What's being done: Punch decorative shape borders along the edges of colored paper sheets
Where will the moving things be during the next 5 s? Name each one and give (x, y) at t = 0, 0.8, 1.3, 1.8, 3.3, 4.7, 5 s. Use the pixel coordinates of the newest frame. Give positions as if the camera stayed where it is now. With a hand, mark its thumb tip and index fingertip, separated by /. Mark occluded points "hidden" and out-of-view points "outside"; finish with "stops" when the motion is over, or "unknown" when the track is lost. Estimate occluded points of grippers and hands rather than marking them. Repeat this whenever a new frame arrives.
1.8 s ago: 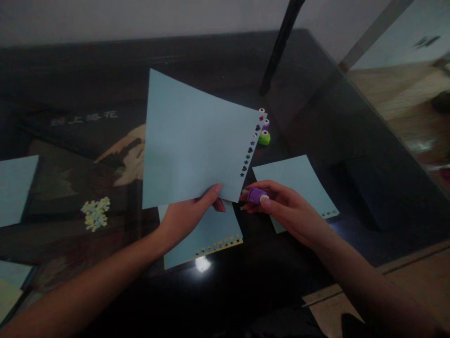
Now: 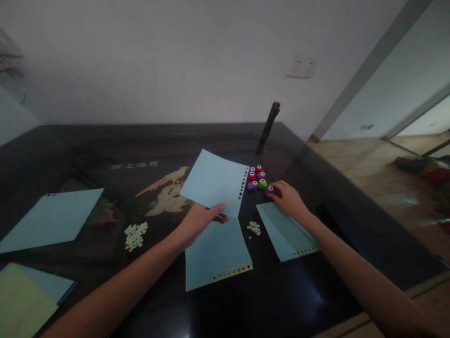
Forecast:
light blue paper sheet with punched border: (215, 183) (226, 191) (239, 203) (279, 214) (292, 228) (290, 222) (290, 222)
purple craft punch: (270, 191) hidden hidden (259, 187) stops
left hand: (226, 205)/(225, 204) (236, 216)/(234, 213) (237, 232)/(233, 228) (248, 199)/(251, 191) (261, 208)/(264, 206) (197, 232)/(194, 209) (197, 237)/(195, 211)
right hand: (268, 194)/(266, 191) (265, 182)/(264, 176) (261, 188)/(257, 185) (297, 208)/(293, 196) (307, 227)/(304, 217) (228, 221)/(224, 201) (228, 220)/(225, 203)

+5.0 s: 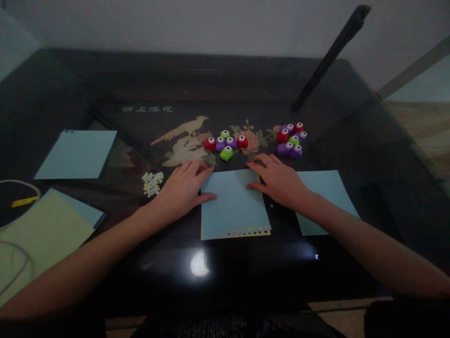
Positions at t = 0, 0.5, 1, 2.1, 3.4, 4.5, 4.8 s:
light blue paper sheet with punched border: (233, 203) (233, 203) (234, 202) (241, 192) (293, 167) (327, 161) (342, 159)
purple craft punch: (220, 145) (220, 145) (220, 145) (220, 145) (220, 145) (249, 151) (278, 180)
left hand: (214, 194)/(213, 168) (214, 194)/(213, 169) (213, 191)/(213, 175) (211, 169)/(212, 163) (214, 138)/(217, 132) (254, 164)/(247, 147) (284, 192)/(278, 176)
right hand: (249, 183)/(247, 164) (248, 182)/(243, 165) (250, 183)/(247, 174) (255, 187)/(258, 193) (299, 176)/(295, 178) (325, 178)/(322, 180) (336, 179)/(337, 177)

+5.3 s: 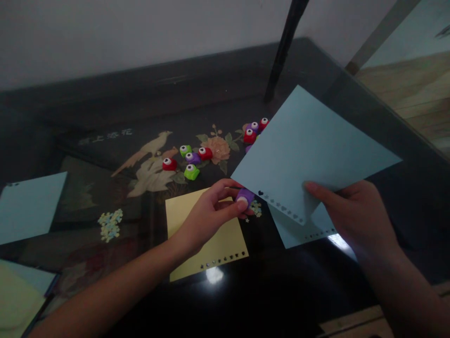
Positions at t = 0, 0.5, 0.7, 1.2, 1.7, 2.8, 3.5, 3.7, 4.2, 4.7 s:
light blue paper sheet with punched border: (309, 154) (308, 152) (310, 152) (309, 154) (302, 159) (299, 161) (300, 161) stops
left hand: (251, 201)/(244, 195) (253, 210)/(245, 199) (252, 211)/(244, 200) (253, 212)/(246, 196) (254, 210)/(247, 199) (252, 203)/(243, 201) stops
right hand: (303, 186)/(306, 183) (302, 187)/(304, 186) (303, 186)/(304, 186) (303, 192)/(305, 193) (300, 193)/(303, 195) (299, 194)/(305, 203) stops

